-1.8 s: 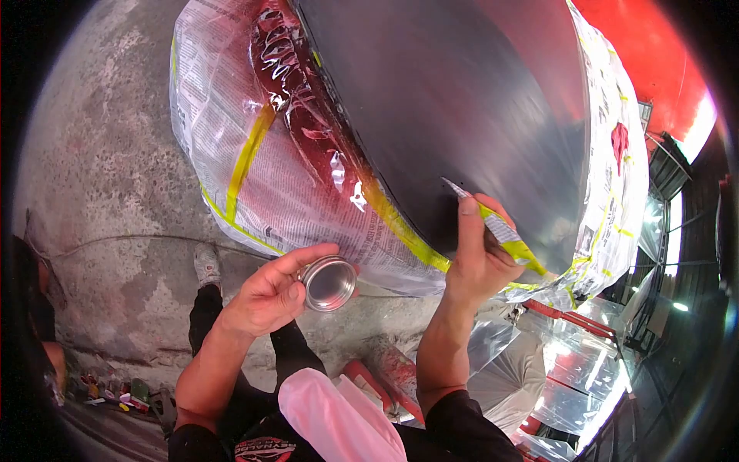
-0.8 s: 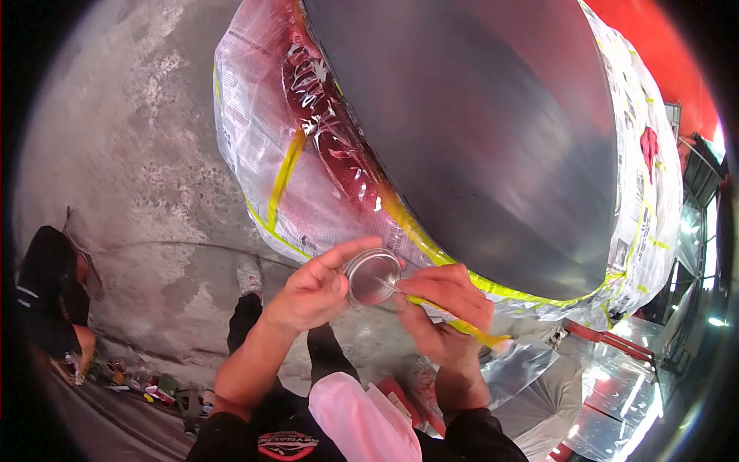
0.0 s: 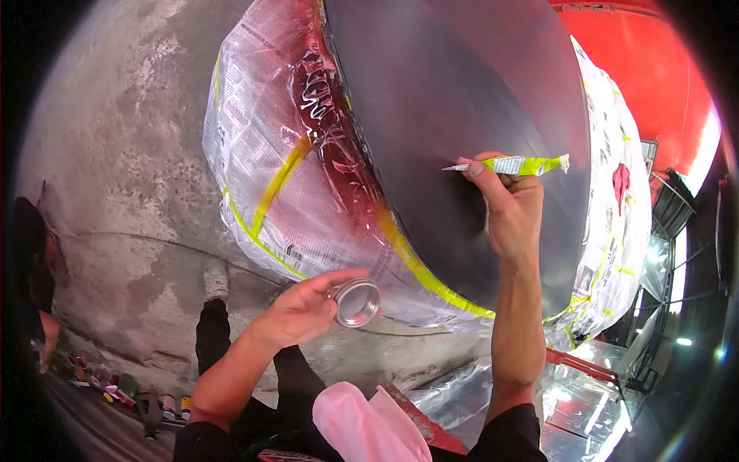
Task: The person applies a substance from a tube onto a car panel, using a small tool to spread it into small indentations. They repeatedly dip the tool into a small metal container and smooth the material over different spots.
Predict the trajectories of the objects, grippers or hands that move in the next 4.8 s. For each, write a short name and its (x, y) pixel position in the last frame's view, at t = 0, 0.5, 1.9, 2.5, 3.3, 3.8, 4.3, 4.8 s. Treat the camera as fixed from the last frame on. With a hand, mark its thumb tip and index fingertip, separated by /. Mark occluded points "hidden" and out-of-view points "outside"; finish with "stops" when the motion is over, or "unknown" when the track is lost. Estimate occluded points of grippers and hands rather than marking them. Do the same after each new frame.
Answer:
small round metal container: (357, 303) (343, 298) (324, 295) (321, 293) (304, 287) (263, 278) (305, 269) (298, 177)
pointed rolled-newspaper applicator with yellow tape: (508, 165) (502, 164) (479, 190) (476, 186) (499, 285) (406, 326) (459, 323) (393, 239)
left hand: (336, 303)/(366, 267) (321, 298)/(354, 263) (299, 295)/(333, 260) (297, 292)/(330, 259) (281, 288)/(312, 254) (242, 279)/(278, 243) (275, 263)/(313, 228) (275, 159)/(320, 155)
right hand: (473, 165)/(472, 155) (465, 166)/(466, 160) (439, 181)/(444, 176) (434, 180)/(439, 176) (461, 272)/(466, 254) (354, 316)/(358, 300) (408, 313)/(419, 301) (335, 220)/(348, 208)

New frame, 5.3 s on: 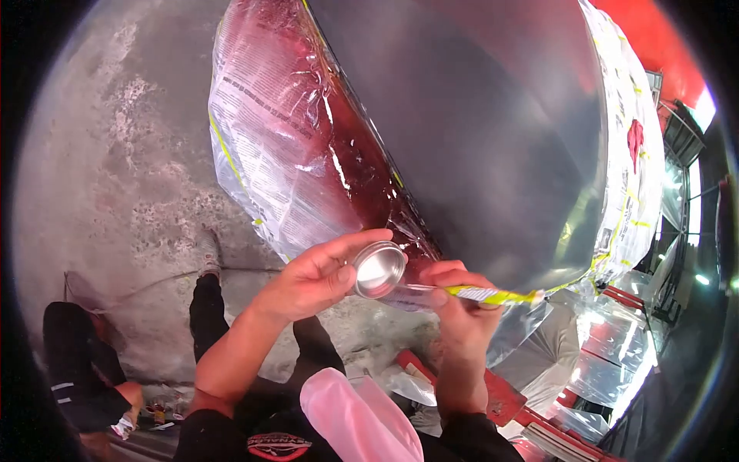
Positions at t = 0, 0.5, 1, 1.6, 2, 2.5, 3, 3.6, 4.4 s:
small round metal container: (379, 269) (367, 276) (362, 278) (357, 278) (356, 278) (355, 279) (352, 280) (339, 278) hidden
pointed rolled-newspaper applicator with yellow tape: (473, 293) (504, 189) (494, 191) (490, 191) (489, 192) (493, 189) (494, 189) (475, 181) (475, 183)
left hand: (356, 265)/(387, 230) (343, 275)/(374, 239) (338, 277)/(369, 243) (336, 277)/(365, 246) unknown
right hand: (429, 295)/(437, 278) (469, 181)/(471, 173) (456, 183)/(459, 177) (453, 183)/(457, 176) (454, 184)/(457, 178) (455, 182)/(458, 176) (455, 182)/(459, 176) (436, 177)/(444, 166) (439, 178)/(446, 168)

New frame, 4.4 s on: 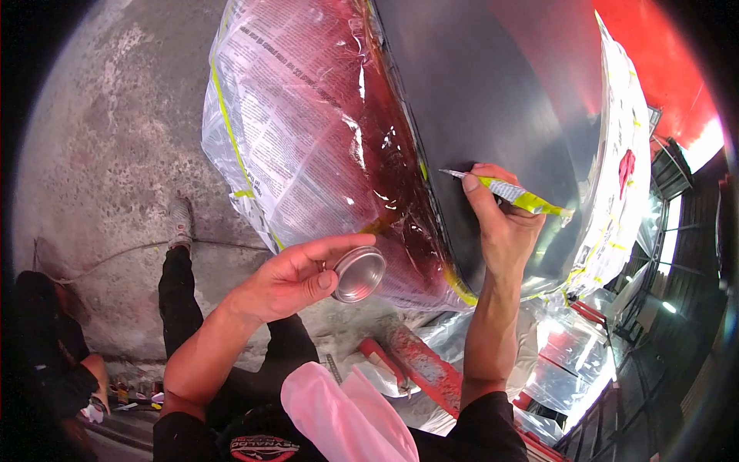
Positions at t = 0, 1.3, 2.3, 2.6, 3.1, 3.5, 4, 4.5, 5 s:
small round metal container: hidden (403, 272) (384, 284) (383, 284) (380, 285) (378, 280) (375, 275) (390, 255) (398, 266)
pointed rolled-newspaper applicator with yellow tape: (507, 191) (528, 276) (546, 205) (545, 205) (543, 205) (541, 204) (552, 242) (483, 289) (479, 298)
right hand: (472, 179)/(479, 170) (494, 273)/(496, 261) (520, 193)/(522, 184) (519, 192)/(521, 184) (517, 192)/(520, 184) (515, 192)/(517, 184) (524, 224)/(527, 214) (436, 277)/(443, 262) (439, 302)/(445, 284)

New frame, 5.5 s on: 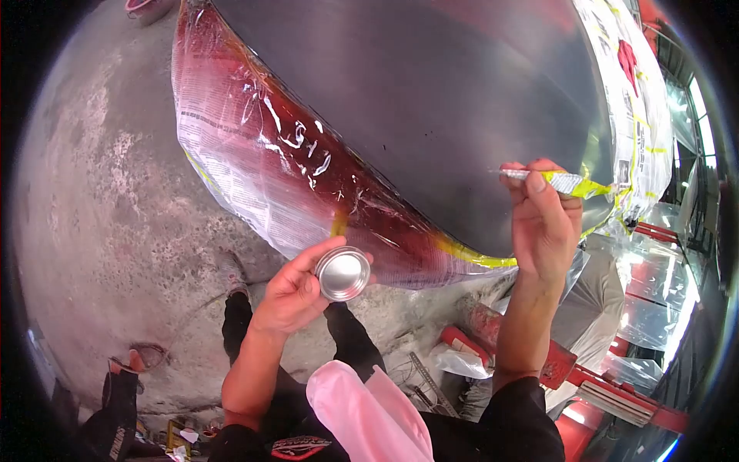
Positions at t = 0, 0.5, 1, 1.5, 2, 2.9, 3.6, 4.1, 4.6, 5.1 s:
small round metal container: (343, 274) (345, 281) (335, 284) (346, 303) (356, 313) (354, 314) (372, 292) stops
pointed rolled-newspaper applicator with yellow tape: (558, 181) (541, 187) (517, 193) (490, 184) (483, 186) (489, 182) (492, 198) (489, 196) (490, 196) (513, 289)
left hand: (314, 278)/(344, 233) (317, 285)/(347, 241) (311, 288)/(342, 249) (322, 310)/(349, 266) (332, 320)/(355, 275) (332, 321)/(353, 276) (349, 299)/(369, 252) (349, 299)/(370, 251) unknown
right hand: (534, 179)/(532, 161) (522, 187)/(516, 169) (479, 192)/(485, 174) (449, 188)/(452, 172) (443, 189)/(445, 177) (451, 185)/(451, 171) (453, 199)/(457, 185) (450, 199)/(453, 186) (452, 199)/(454, 184) (469, 281)/(473, 263)

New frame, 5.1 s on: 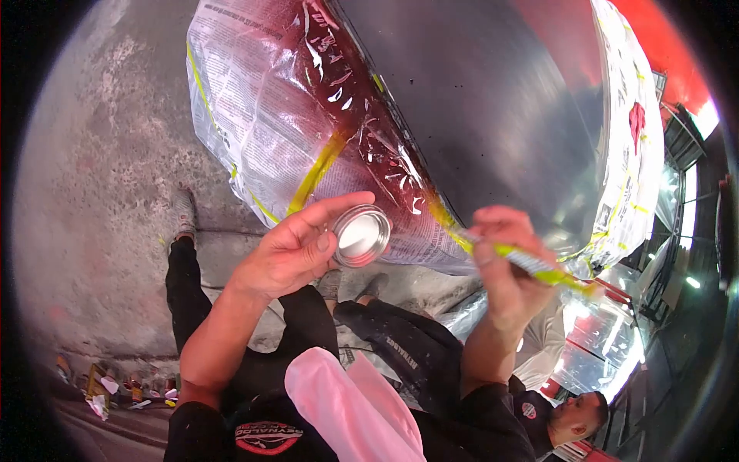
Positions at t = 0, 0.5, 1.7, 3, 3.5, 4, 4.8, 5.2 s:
small round metal container: (360, 236) (342, 226) (361, 258) (346, 247) (388, 299) (381, 297) (371, 299) (370, 295)
pointed rolled-newspaper applicator with yellow tape: (525, 261) (430, 286) (487, 395) (446, 349) (494, 319) (517, 281) stops
left hand: (331, 235)/(366, 192) (327, 222)/(343, 177) (351, 220)/(387, 226) (347, 204)/(376, 220) (387, 275)/(402, 270) (374, 277)/(394, 271) (362, 282)/(387, 272) unknown
right hand: (474, 244)/(486, 221) (421, 284)/(436, 269) (458, 383)/(469, 363) (430, 314)/(444, 307) (487, 290)/(494, 286) (511, 256)/(515, 251) stops

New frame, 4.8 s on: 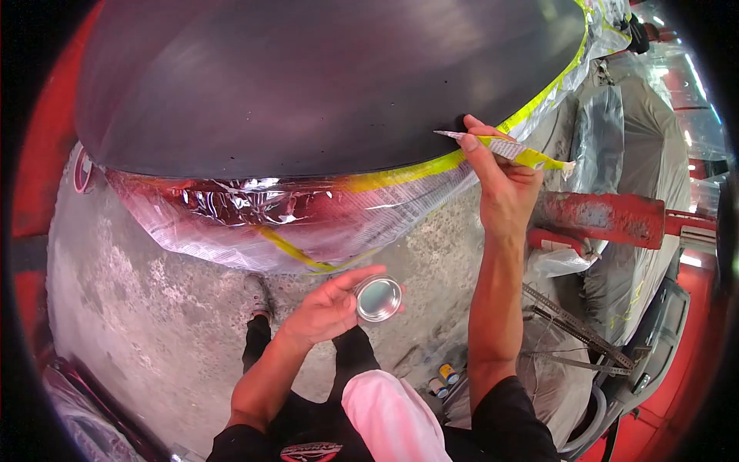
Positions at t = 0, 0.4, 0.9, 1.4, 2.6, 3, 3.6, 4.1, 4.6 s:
small round metal container: (378, 298) (375, 296) (371, 293) (381, 286) outside (601, 38) (616, 41) (612, 35) (606, 26)
pointed rolled-newspaper applicator with yellow tape: (506, 149) (505, 148) (508, 150) (554, 250) hidden hidden (649, 30) (635, 32) (625, 13)
right hand: (468, 135)/(471, 122) (466, 136)/(471, 122) (477, 139)/(478, 125) (515, 240)/(520, 230) unknown

